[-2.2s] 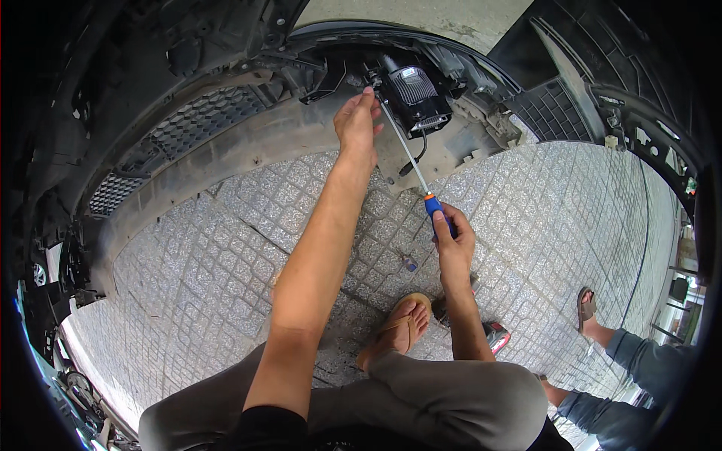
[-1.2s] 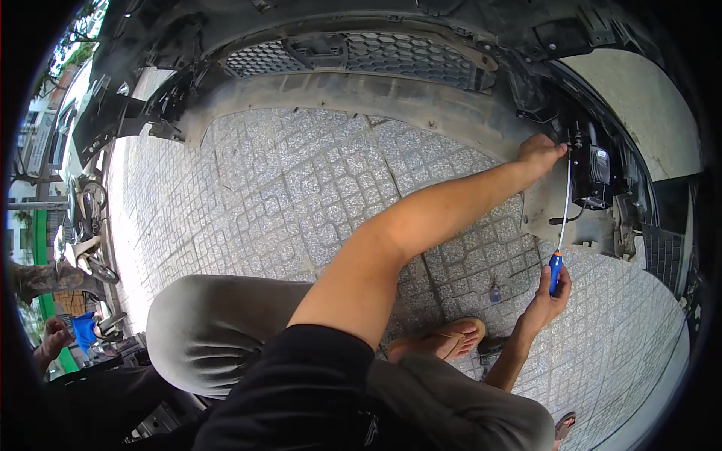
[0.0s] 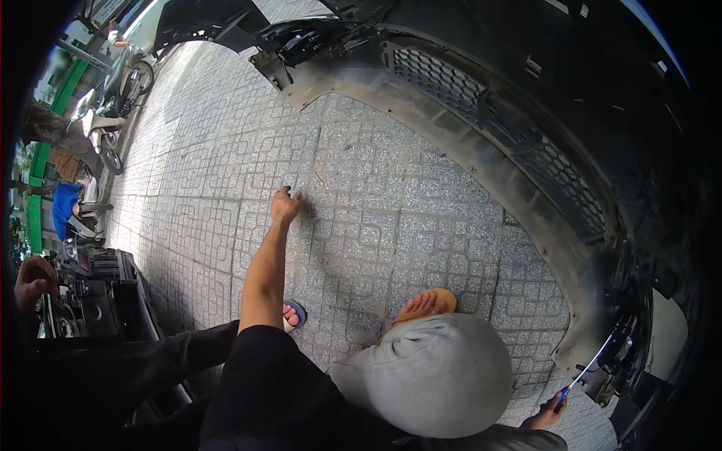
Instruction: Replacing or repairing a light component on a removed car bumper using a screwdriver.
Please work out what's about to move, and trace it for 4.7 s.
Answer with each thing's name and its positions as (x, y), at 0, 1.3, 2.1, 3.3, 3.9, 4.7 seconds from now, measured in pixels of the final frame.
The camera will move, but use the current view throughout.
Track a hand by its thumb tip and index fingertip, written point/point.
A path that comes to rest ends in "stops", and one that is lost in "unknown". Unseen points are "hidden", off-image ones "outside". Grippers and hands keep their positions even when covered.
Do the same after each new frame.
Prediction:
left hand: (300, 194)/(288, 187) (310, 137)/(306, 139) (304, 126)/(299, 128) (605, 310)/(604, 306) stops

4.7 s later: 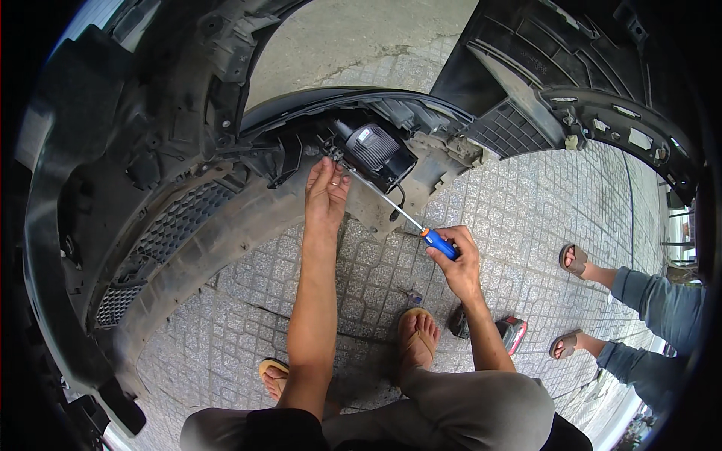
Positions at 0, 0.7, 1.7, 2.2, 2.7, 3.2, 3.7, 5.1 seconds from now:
blue-handled screwdriver: (406, 216) (406, 220) (396, 231) (392, 227) (396, 226) (401, 214) (385, 220) (398, 216)
left hand: (324, 161)/(326, 160) (325, 157)/(324, 156) (328, 142)/(330, 139) (324, 140)/(325, 139) (325, 139)/(327, 140) (330, 137)/(337, 138) (317, 142)/(319, 141) (332, 136)/(339, 139)
right hand: (431, 251)/(438, 235) (428, 254)/(438, 237) (417, 268)/(428, 255) (407, 263)/(420, 262) (406, 256)/(419, 256) (421, 244)/(433, 247) (395, 261)/(416, 246) (421, 243)/(418, 256)

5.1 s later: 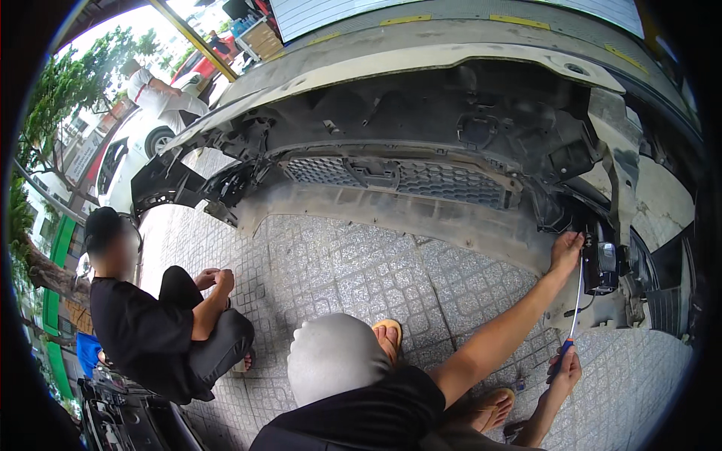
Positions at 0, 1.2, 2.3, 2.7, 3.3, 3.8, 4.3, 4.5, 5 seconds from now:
blue-handled screwdriver: (575, 318) (562, 319) (562, 320) (566, 324) (512, 370) (487, 385) (490, 380) (491, 375) (482, 357)
left hand: (581, 231)/(582, 237) (575, 229)/(575, 228) (570, 241)/(571, 226) (576, 243)/(575, 228) (589, 246)/(582, 236) (592, 246)/(592, 235) (590, 256)/(590, 232) (522, 329)/(547, 318) (440, 350)/(456, 353)
right hand: (571, 347)/(559, 355) (572, 349)/(560, 348) (560, 348)/(570, 342) (575, 343)/(568, 338) (507, 395)/(522, 385) (483, 398)/(498, 385) (488, 396)/(500, 383) (496, 398)/(510, 385) (458, 332)/(457, 313)

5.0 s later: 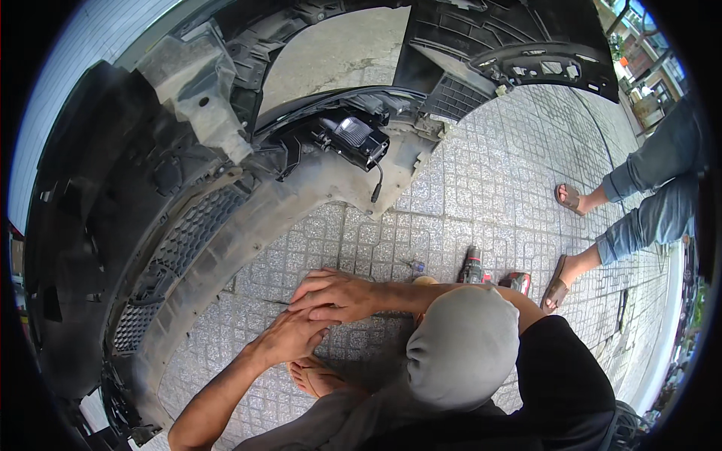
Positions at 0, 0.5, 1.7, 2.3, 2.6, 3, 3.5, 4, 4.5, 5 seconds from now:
blue-handled screwdriver: (357, 303) (318, 320) (318, 320) (318, 320) (318, 320) (318, 320) (318, 320) (318, 320) (318, 320) (362, 338)
left hand: (327, 339)/(338, 326) (270, 340)/(259, 329) (266, 424)/(261, 423) (265, 397)/(258, 398) (267, 399)/(261, 401) (268, 400)/(265, 405) (244, 419)/(231, 424) (210, 425)/(201, 431) (204, 424)/(196, 430) (205, 392)/(206, 389)
right hand: (314, 320)/(295, 312) (341, 279)/(325, 268) (356, 259)/(349, 253) (357, 254)/(351, 249) (360, 249)/(353, 244) (362, 249)/(356, 245) (372, 250)/(374, 245) (432, 271)/(418, 263) (381, 302)/(373, 303) (430, 289)/(420, 283)

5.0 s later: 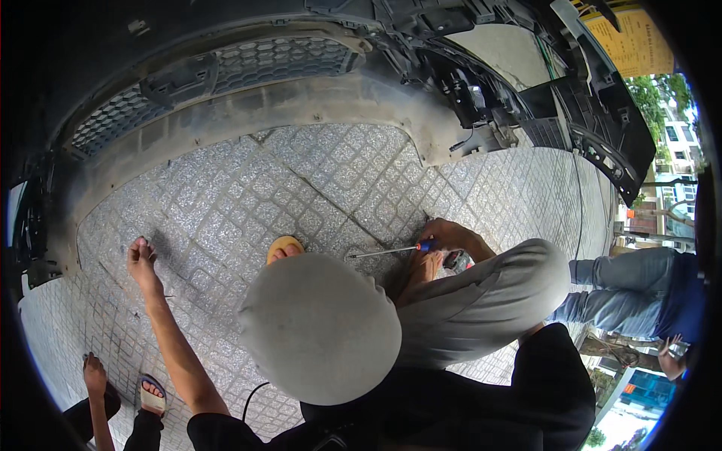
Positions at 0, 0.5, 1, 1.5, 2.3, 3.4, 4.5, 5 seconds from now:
blue-handled screwdriver: (402, 249) (420, 270) (453, 255) (483, 197) (457, 194) (453, 190) (450, 205) (452, 208)
small metal screw: hidden hidden (297, 149) hidden hidden hidden (427, 95) (434, 89)
left hand: (141, 242)/(142, 239) (287, 164)/(290, 159) (315, 154)/(316, 152) (413, 112)/(411, 110) (440, 91)/(438, 89) (454, 95)/(453, 91) (427, 93)/(423, 92) (433, 89)/(428, 87)
right hand: (428, 254)/(422, 245) (412, 273)/(402, 262) (429, 266)/(427, 257) (445, 245)/(446, 238) (439, 229)/(437, 238) (438, 226)/(436, 234) (420, 258)/(429, 250) (420, 261)/(429, 251)

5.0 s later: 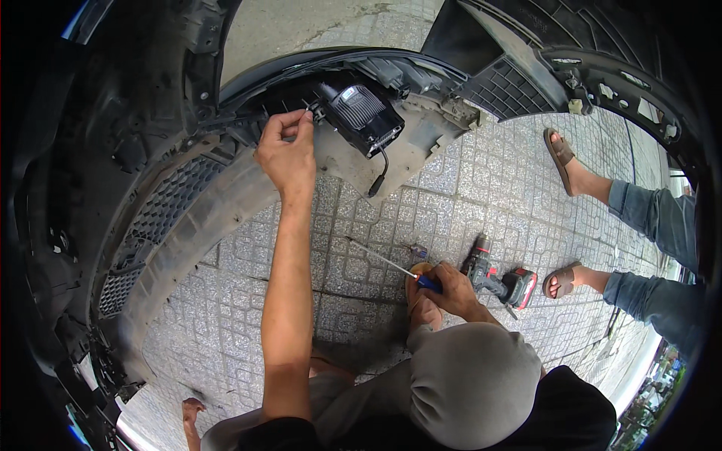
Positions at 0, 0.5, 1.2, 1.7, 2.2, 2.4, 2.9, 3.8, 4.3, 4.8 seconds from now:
blue-handled screwdriver: (399, 268) (391, 280) (377, 211) (375, 206) (372, 203) (371, 202) (371, 202) (387, 196) (397, 193) (399, 190)
left hand: (307, 114)/(301, 114) (307, 113)/(302, 112) (305, 113)/(301, 108) (304, 112)/(303, 107) (303, 111)/(302, 108) (302, 112)/(301, 108) (305, 109)/(307, 98) (306, 114)/(307, 101) (306, 112)/(308, 101) (323, 117)/(309, 91)
right hand: (424, 293)/(432, 276) (416, 304)/(426, 285) (394, 252)/(409, 247) (391, 247)/(405, 243) (387, 244)/(401, 239) (386, 244)/(402, 237) (385, 241)/(403, 236) (402, 235)/(421, 223) (417, 231)/(433, 219) (412, 233)/(432, 218)

